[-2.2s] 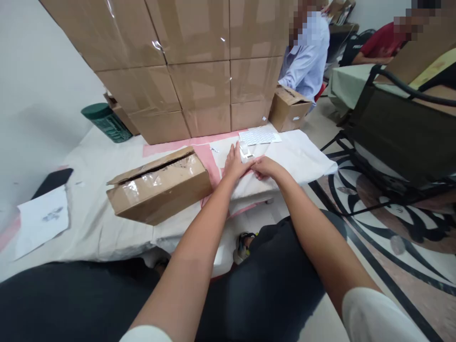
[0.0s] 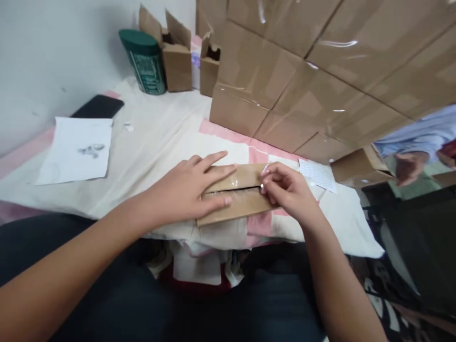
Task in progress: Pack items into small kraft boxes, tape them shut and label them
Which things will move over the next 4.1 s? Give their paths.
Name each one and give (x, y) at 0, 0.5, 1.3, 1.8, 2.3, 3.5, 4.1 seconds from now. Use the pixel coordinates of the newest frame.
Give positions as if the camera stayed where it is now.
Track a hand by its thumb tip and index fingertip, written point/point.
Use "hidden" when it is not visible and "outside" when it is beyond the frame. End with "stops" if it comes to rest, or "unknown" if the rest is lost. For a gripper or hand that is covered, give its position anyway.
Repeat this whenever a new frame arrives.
small kraft box with clear tape patches: (237, 193) (243, 202) (244, 201) (246, 201) hidden (247, 189) (242, 192)
strip of clear tape: (264, 177) (258, 150) (240, 195) (244, 196) hidden (241, 184) (240, 191)
left hand: (229, 199)/(233, 168) (227, 228)/(234, 208) (223, 223)/(241, 214) (229, 225)/(242, 210) unknown
right hand: (262, 182)/(262, 177) (259, 151)/(260, 167) (248, 197)/(255, 206) (250, 196)/(263, 205) (282, 183)/(297, 198) (258, 188)/(272, 155) (254, 194)/(276, 162)

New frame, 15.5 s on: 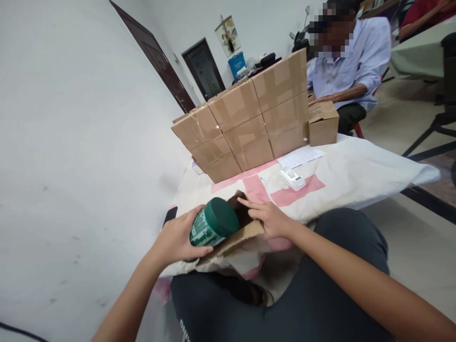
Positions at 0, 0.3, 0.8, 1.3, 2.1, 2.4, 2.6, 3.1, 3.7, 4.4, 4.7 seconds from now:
small kraft box with torn corrugated patch: (232, 235) (228, 229) (231, 227) (231, 229) (230, 227) (231, 225) (231, 226) (221, 239) (218, 234) (217, 232) (217, 230)
green canister: (213, 223) (227, 206) (243, 215) (235, 220) (229, 215) (227, 217) (225, 224) (212, 239) hidden hidden hidden
left hand: (210, 246)/(205, 207) (225, 222)/(218, 192) (235, 226)/(240, 215) (226, 229)/(220, 235) (215, 214)/(218, 224) (212, 216)/(217, 225) (208, 220)/(213, 230) (200, 238)/(204, 244) (182, 225)/(187, 215) (192, 226)/(193, 214) (202, 230)/(201, 224)
right hand: (251, 233)/(259, 226) (253, 224)/(261, 225) (257, 222)/(263, 222) (254, 233)/(256, 223) (250, 237)/(257, 218) unknown

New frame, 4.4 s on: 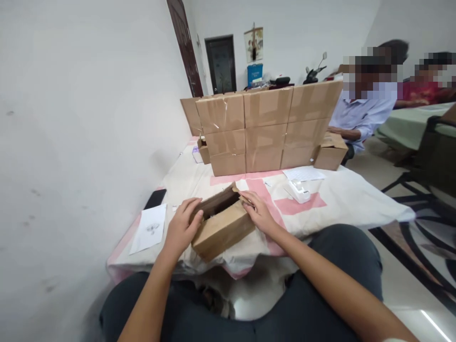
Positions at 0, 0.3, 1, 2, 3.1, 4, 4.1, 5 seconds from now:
small kraft box with torn corrugated patch: (221, 225) (220, 223) (217, 224) (223, 224) hidden (221, 192) stops
sheet of blue-bordered labels: (304, 174) (304, 174) (304, 174) (304, 174) (303, 174) (276, 205) (269, 213) (250, 246)
left hand: (202, 211)/(203, 200) (210, 219)/(209, 213) (205, 215)/(206, 213) (210, 218)/(211, 207) unknown
right hand: (245, 204)/(238, 194) (244, 203)/(237, 193) (244, 203)/(239, 199) (243, 206)/(242, 194) (315, 171)/(312, 173) unknown

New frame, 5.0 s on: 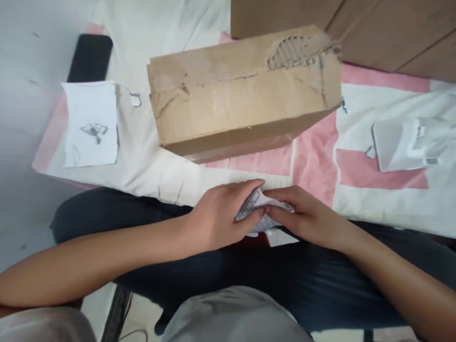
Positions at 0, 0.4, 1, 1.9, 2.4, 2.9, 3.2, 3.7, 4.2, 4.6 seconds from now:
sheet of blue-bordered labels: (262, 209) (259, 216) (261, 210) (263, 217) (265, 216) (265, 217) (267, 217) (267, 217) (264, 217) (263, 216)
left hand: (262, 209)/(263, 182) (251, 202)/(256, 188) (252, 203)/(254, 177) (256, 212)/(262, 191) (253, 207)/(256, 196) (254, 206)/(255, 195) (253, 206)/(250, 204) (252, 204)/(249, 204) (251, 201)/(249, 202) (252, 199)/(250, 203)
right hand: (262, 209)/(260, 220) (257, 206)/(253, 218) (253, 200)/(254, 212) (257, 206)/(263, 219) (261, 203)/(266, 217) (264, 204)/(278, 216) (264, 205)/(278, 216) (263, 203)/(271, 213) stops

